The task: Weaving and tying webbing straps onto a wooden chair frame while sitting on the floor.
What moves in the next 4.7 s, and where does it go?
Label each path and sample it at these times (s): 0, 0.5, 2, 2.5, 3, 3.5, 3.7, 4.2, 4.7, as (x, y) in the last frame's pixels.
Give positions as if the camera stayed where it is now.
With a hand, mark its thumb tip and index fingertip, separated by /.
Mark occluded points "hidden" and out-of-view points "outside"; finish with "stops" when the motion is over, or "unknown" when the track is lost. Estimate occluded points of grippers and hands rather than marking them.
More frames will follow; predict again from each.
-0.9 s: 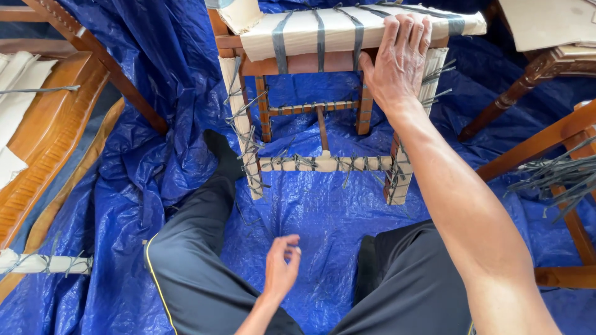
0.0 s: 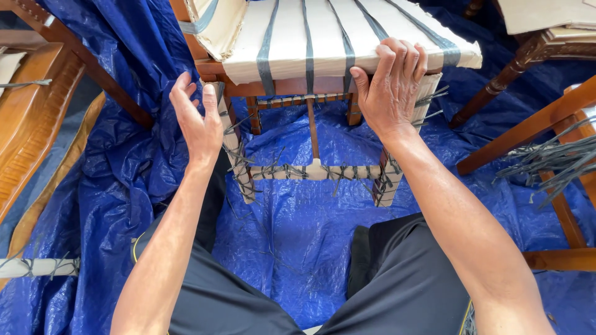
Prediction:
wooden chair wrapped in cardboard and grey straps: (317, 58) (318, 58) (318, 63) (318, 69) (317, 69) (318, 73) stops
left hand: (210, 87)/(188, 74) (222, 81)/(198, 65) (283, 92)/(268, 64) (286, 93)/(271, 69) (282, 91)/(271, 69) (257, 93)/(237, 70) (219, 66)/(191, 45) (216, 60)/(188, 49) (202, 75)/(197, 63)
right hand: (353, 67)/(379, 50) (350, 70)/(377, 53) (352, 84)/(374, 66) (355, 89)/(372, 71) (362, 86)/(394, 53) (402, 83)/(414, 69) (401, 84)/(414, 70) (401, 83)/(412, 75) (402, 84)/(410, 78)

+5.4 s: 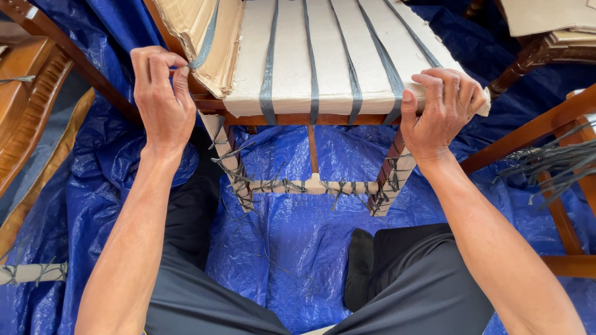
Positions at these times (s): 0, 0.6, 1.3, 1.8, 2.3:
wooden chair wrapped in cardboard and grey straps: (314, 77) (314, 80) (315, 83) (324, 94) (335, 110)
left hand: (183, 67)/(180, 67) (187, 62)/(150, 35) (182, 23)/(132, 1) (194, 47)/(147, 32) (225, 88)/(189, 78)
right hand: (407, 91)/(414, 83) (410, 89)/(413, 86) (438, 85)/(463, 68) (447, 97)/(441, 97) (454, 106)/(450, 105)

